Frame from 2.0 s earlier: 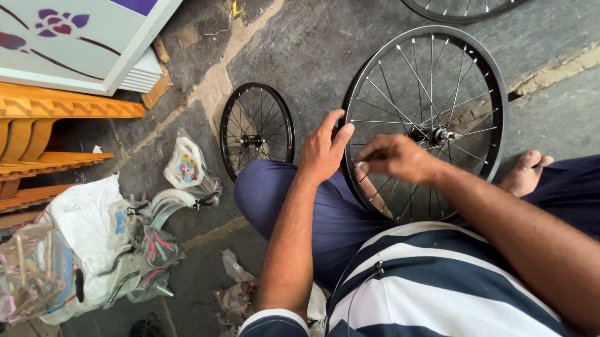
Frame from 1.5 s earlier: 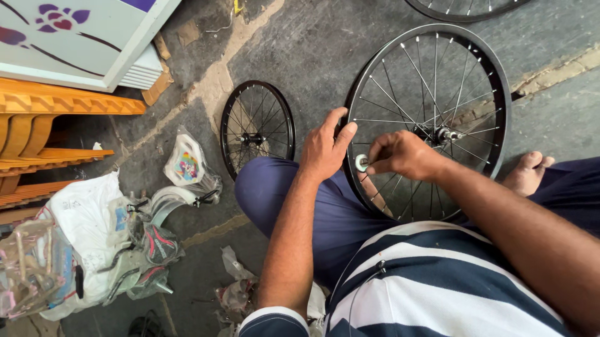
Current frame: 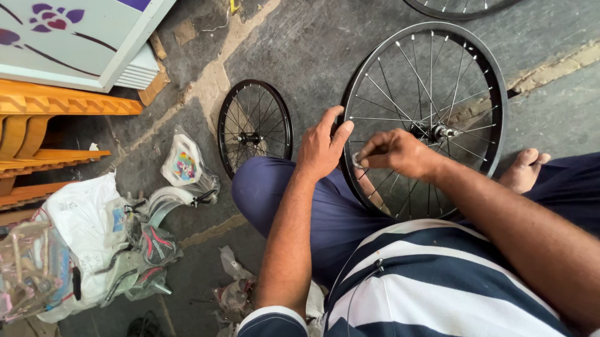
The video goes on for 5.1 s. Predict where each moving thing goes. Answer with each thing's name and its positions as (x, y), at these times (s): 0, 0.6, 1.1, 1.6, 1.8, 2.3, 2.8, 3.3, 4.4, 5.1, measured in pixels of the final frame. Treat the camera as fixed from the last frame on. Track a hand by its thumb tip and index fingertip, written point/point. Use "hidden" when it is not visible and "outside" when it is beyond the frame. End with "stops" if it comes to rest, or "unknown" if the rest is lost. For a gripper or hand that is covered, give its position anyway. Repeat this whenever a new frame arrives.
black spoked bicycle wheel: (426, 124) (426, 124) (424, 123) (424, 123) (425, 122) (420, 126) (411, 122) (413, 121) (422, 124) (427, 124)
small round metal spoke wrench: (358, 160) (360, 160) (359, 159) (359, 157) (359, 159) (354, 165) (375, 147) (363, 142) (357, 162) (360, 159)
left hand: (351, 121)/(342, 106) (351, 122)/(343, 107) (350, 122)/(342, 107) (349, 121)/(340, 106) (349, 121)/(340, 105) (351, 108)/(342, 90) (342, 131)/(330, 111) (340, 134)/(330, 116) (350, 121)/(342, 107) (353, 122)/(345, 108)
right hand: (362, 171)/(360, 159) (361, 172)/(365, 157) (358, 171)/(362, 153) (358, 171)/(363, 153) (357, 171)/(354, 150) (355, 174)/(358, 165) (374, 162)/(373, 149) (361, 155)/(361, 142) (359, 171)/(356, 154) (358, 173)/(358, 153)

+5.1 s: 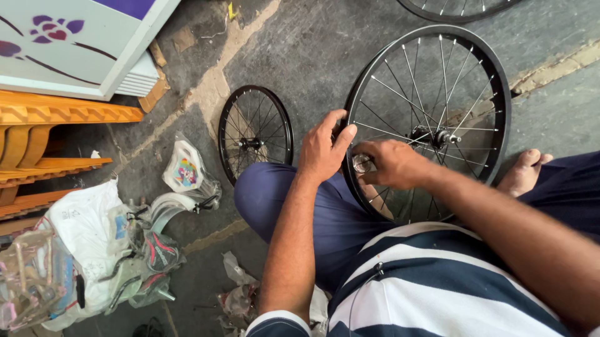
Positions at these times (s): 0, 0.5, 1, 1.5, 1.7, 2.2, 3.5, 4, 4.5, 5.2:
small round metal spoke wrench: (361, 163) (358, 163) (360, 162) (357, 162) (359, 163) (357, 160) (366, 168) (366, 152) (374, 144) (370, 150)
left hand: (354, 127)/(345, 112) (354, 126)/(346, 111) (356, 125)/(347, 109) (352, 128)/(344, 112) (350, 128)/(341, 112) (349, 127)/(340, 113) (349, 129)/(341, 120) (345, 142)/(336, 132) (339, 139)/(335, 132) (344, 152)/(338, 142)
right hand: (360, 178)/(359, 157) (363, 173)/(360, 160) (364, 171)/(366, 161) (360, 170)/(361, 159) (358, 175)/(364, 154) (354, 171)/(357, 155) (366, 175)/(363, 164) (370, 162)/(369, 152) (374, 154)/(374, 144) (373, 153)/(373, 148)

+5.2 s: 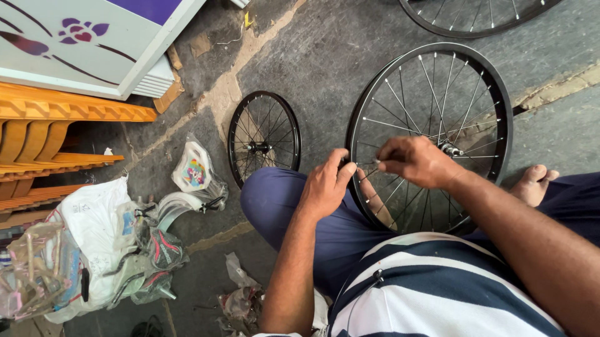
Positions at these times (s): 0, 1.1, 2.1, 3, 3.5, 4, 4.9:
small round metal spoke wrench: (378, 164) (365, 176) (367, 173) (370, 177) stops
left hand: (352, 165)/(346, 154) (358, 132)/(349, 119) (359, 134)/(350, 121) stops
right hand: (380, 167)/(380, 161) (364, 184)/(366, 169) (369, 183)/(368, 172) (368, 190)/(372, 173) (374, 184)/(373, 175) (371, 187)/(370, 174) (367, 188)/(368, 174)

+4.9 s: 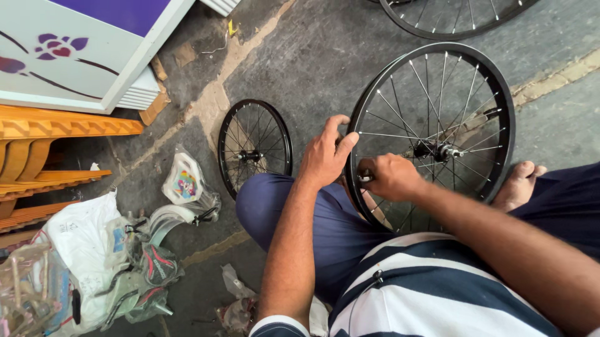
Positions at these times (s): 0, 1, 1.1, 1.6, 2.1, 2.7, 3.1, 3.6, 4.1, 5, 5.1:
small round metal spoke wrench: (365, 176) (363, 173) (365, 173) (367, 180) (366, 176) (382, 129) (362, 134) (366, 138) stops
left hand: (355, 133)/(345, 117) (355, 134)/(346, 118) (355, 134)/(346, 117) (356, 137)/(347, 119) (355, 135)/(345, 117) (352, 138)/(347, 129) (354, 139)/(349, 132) (353, 139)/(348, 133) (352, 143)/(348, 136) (355, 124)/(348, 112) (369, 95)/(360, 78)
right hand: (362, 185)/(363, 171) (362, 184)/(361, 169) (361, 182)/(367, 169) (362, 187)/(365, 173) (365, 182)/(370, 170) (377, 147)/(380, 135) (366, 136)/(366, 134) (361, 150)/(369, 135) (360, 151)/(365, 133) (360, 160)/(361, 137) (362, 155)/(363, 139)

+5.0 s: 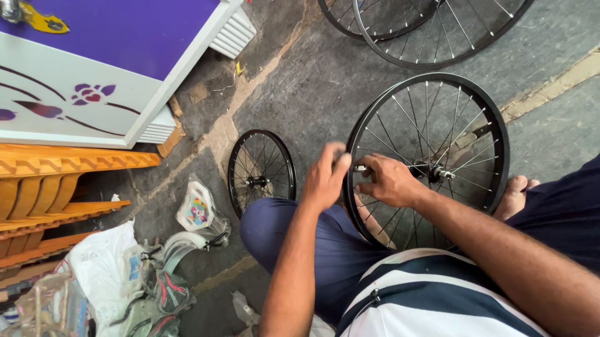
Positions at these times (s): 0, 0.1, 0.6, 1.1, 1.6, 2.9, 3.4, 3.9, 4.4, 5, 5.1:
small round metal spoke wrench: (361, 168) (362, 170) (360, 199) (367, 190) (357, 198) stops
left hand: (350, 154)/(344, 143) (362, 128)/(353, 112) (355, 155)/(348, 129) (342, 174)/(333, 155) stops
right hand: (357, 188)/(358, 166) (359, 183)/(360, 167) (365, 208)/(361, 202) (362, 195)/(362, 186) (357, 206)/(358, 191) (358, 208)/(357, 192) (357, 208)/(356, 190) (356, 208)/(357, 191) (354, 213)/(359, 190) (356, 204)/(351, 190) (354, 207)/(352, 190)

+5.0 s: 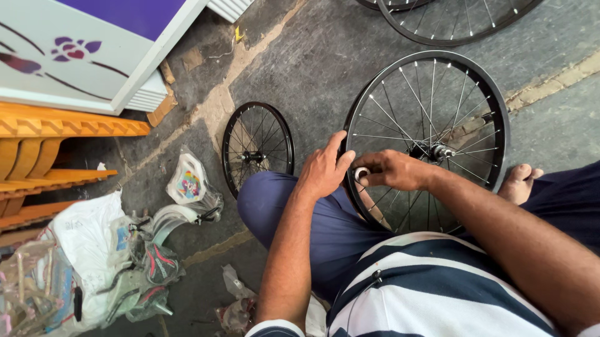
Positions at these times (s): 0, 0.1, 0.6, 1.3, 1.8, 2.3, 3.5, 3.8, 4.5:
small round metal spoke wrench: (361, 174) (362, 173) (361, 171) (360, 176) (361, 177) (363, 178) (362, 177) (360, 175) (362, 190)
left hand: (352, 151)/(343, 130) (353, 152)/(344, 131) (354, 153)/(346, 131) (354, 153)/(345, 130) (355, 153)/(345, 130) (355, 154)/(346, 131) (354, 154)/(345, 131) (354, 153)/(344, 131) (363, 118)/(356, 100)
right hand: (361, 181)/(356, 167) (358, 185)/(357, 167) (362, 173)/(362, 171) (360, 183)/(357, 170) (361, 183)/(367, 176) (360, 185)/(359, 174) (359, 169)/(362, 172) (359, 183)/(355, 170) (362, 191)/(364, 183)

